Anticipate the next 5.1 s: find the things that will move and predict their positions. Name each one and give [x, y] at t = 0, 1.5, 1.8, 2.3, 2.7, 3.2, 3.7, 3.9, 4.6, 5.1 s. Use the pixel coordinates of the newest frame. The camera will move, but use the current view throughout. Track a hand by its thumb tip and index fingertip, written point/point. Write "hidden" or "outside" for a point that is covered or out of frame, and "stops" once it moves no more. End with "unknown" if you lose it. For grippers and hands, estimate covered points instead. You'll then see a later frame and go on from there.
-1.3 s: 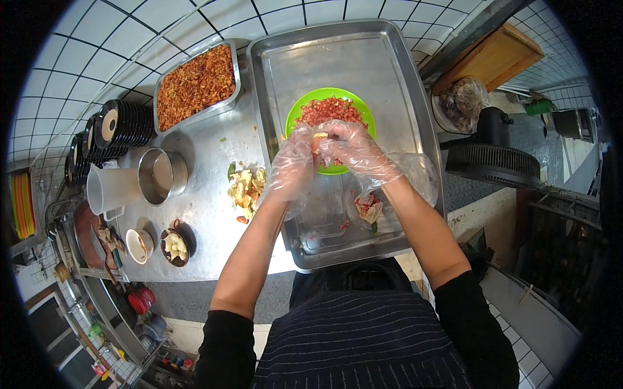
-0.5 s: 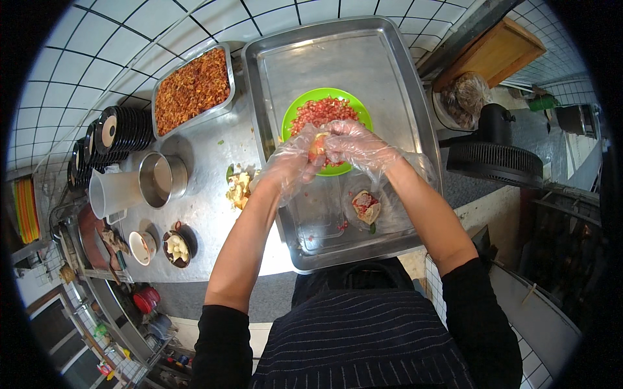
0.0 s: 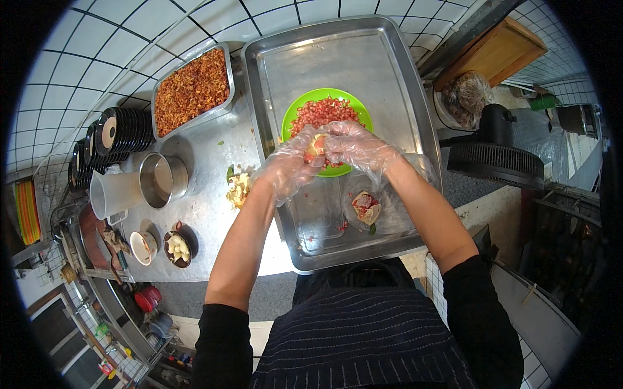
pomegranate piece: [316, 146] [315, 138] [309, 136] [315, 136] [298, 133] [293, 130] [294, 127] [295, 128] [258, 127] [250, 137]
left hand: [310, 130]/[321, 145] [309, 139]/[309, 135] [299, 124]/[310, 130] [307, 125]/[313, 130] [314, 138]/[315, 134] [310, 134]/[308, 131] [313, 134]/[311, 127] [314, 135]/[313, 130] [272, 135]/[272, 127] [260, 147]/[262, 135]
right hand: [324, 142]/[317, 140] [320, 132]/[313, 131] [323, 134]/[314, 126] [324, 133]/[319, 125] [318, 135]/[312, 131] [321, 137]/[310, 130] [320, 130]/[319, 125] [323, 132]/[320, 126] [305, 140]/[309, 137] [289, 143]/[286, 140]

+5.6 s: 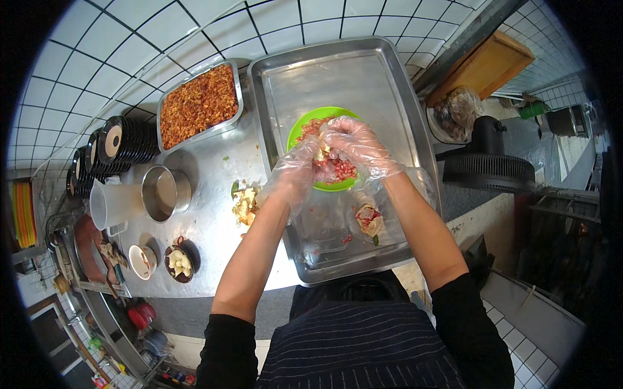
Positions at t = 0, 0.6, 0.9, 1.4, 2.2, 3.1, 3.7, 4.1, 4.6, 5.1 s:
pomegranate piece: [322, 147] [321, 141] [322, 142] [318, 139] [324, 149] [328, 163] stops
left hand: [313, 138]/[325, 141] [312, 135]/[326, 142] [314, 136]/[323, 143] [315, 140]/[318, 147] [318, 148]/[321, 150] [323, 159]/[325, 161] [322, 159]/[319, 166] [327, 160]/[323, 163] [320, 155]/[317, 157] [327, 154]/[325, 155]
right hand: [326, 136]/[324, 135] [328, 141]/[328, 133] [329, 141]/[326, 133] [327, 142]/[325, 135] [331, 147]/[327, 144] [332, 154]/[327, 154] [323, 164]/[331, 155] [323, 161]/[330, 155] [331, 164]/[326, 153] [333, 152]/[330, 147]

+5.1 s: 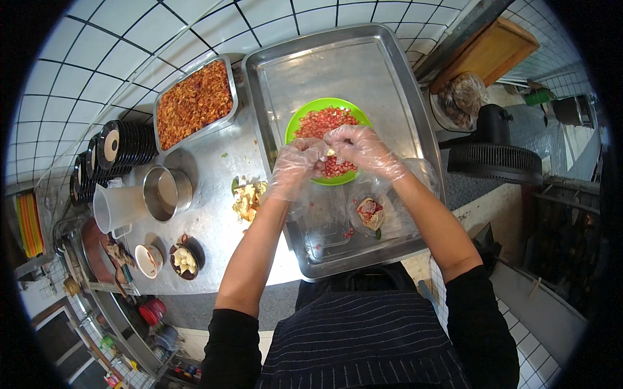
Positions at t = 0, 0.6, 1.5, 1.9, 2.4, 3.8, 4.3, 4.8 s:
pomegranate piece: [328, 153] [288, 159] [273, 185] [316, 146] hidden [328, 141] stops
left hand: [326, 147]/[325, 148] [285, 157]/[286, 155] [257, 155]/[280, 164] [306, 133]/[322, 135] [330, 133]/[339, 132] [320, 131]/[324, 133] [330, 143]/[325, 135] [325, 144]/[324, 135]
right hand: [333, 145]/[329, 140] [339, 133]/[330, 124] [341, 130]/[330, 126] [337, 145]/[331, 136] [333, 152]/[332, 139] [335, 142]/[331, 131] [340, 138]/[335, 137] [343, 136]/[336, 135]

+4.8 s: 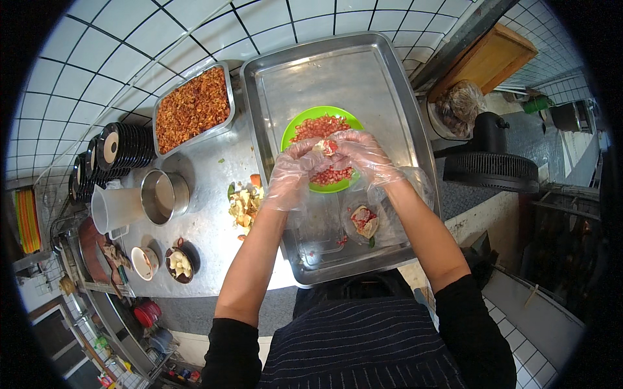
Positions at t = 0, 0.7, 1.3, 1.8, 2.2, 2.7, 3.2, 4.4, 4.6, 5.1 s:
pomegranate piece: [326, 148] [320, 147] [315, 146] [320, 150] [322, 157] [324, 156] [326, 158] [341, 161] [336, 159] [329, 159]
left hand: [319, 152]/[318, 143] [315, 157]/[316, 152] [310, 155]/[304, 148] [315, 156]/[313, 148] [316, 159]/[319, 151] [315, 164]/[315, 152] [315, 163]/[313, 159] [330, 161]/[329, 156] [323, 159]/[324, 154] [323, 166]/[323, 157]
right hand: [338, 144]/[331, 143] [323, 151]/[322, 143] [334, 140]/[330, 134] [326, 144]/[321, 142] [329, 150]/[323, 153] [328, 160]/[322, 150] [331, 148]/[324, 146] [345, 151]/[338, 151] [343, 147]/[337, 145] [336, 147]/[330, 152]

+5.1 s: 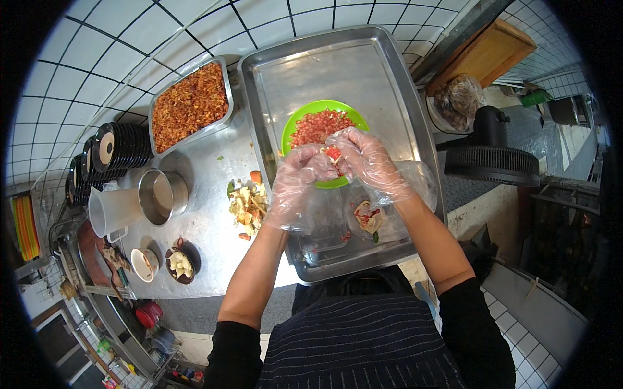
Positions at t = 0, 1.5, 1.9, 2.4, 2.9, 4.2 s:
pomegranate piece: [332, 154] [320, 146] [319, 148] [320, 151] [315, 144] [324, 149]
left hand: [326, 162]/[325, 152] [319, 161]/[314, 155] [320, 163]/[314, 158] [317, 164]/[312, 160] [309, 158]/[309, 151] [314, 154]/[312, 151]
right hand: [338, 142]/[332, 147] [324, 146]/[321, 150] [323, 150]/[316, 154] [324, 152]/[316, 152] [328, 143]/[321, 139] [331, 145]/[326, 137]

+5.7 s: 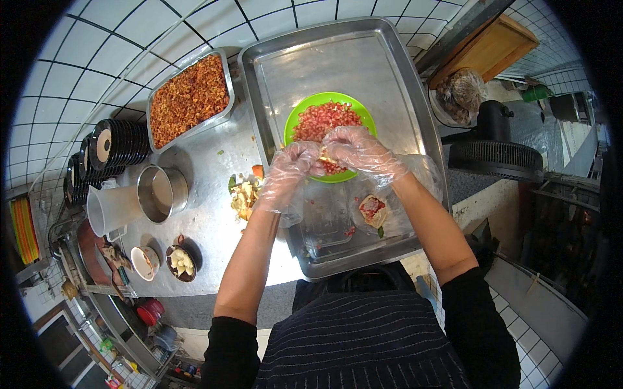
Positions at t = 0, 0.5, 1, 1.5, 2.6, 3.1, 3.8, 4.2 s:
pomegranate piece: [325, 154] [326, 152] [330, 143] [331, 146] [327, 143] [322, 138] [327, 142] [327, 145]
right hand: [329, 151]/[329, 151] [332, 145]/[327, 145] [328, 150]/[329, 137] [333, 153]/[331, 138] [335, 147]/[329, 138] [333, 138]/[333, 132] [329, 148]/[330, 137] [332, 149]/[328, 144]

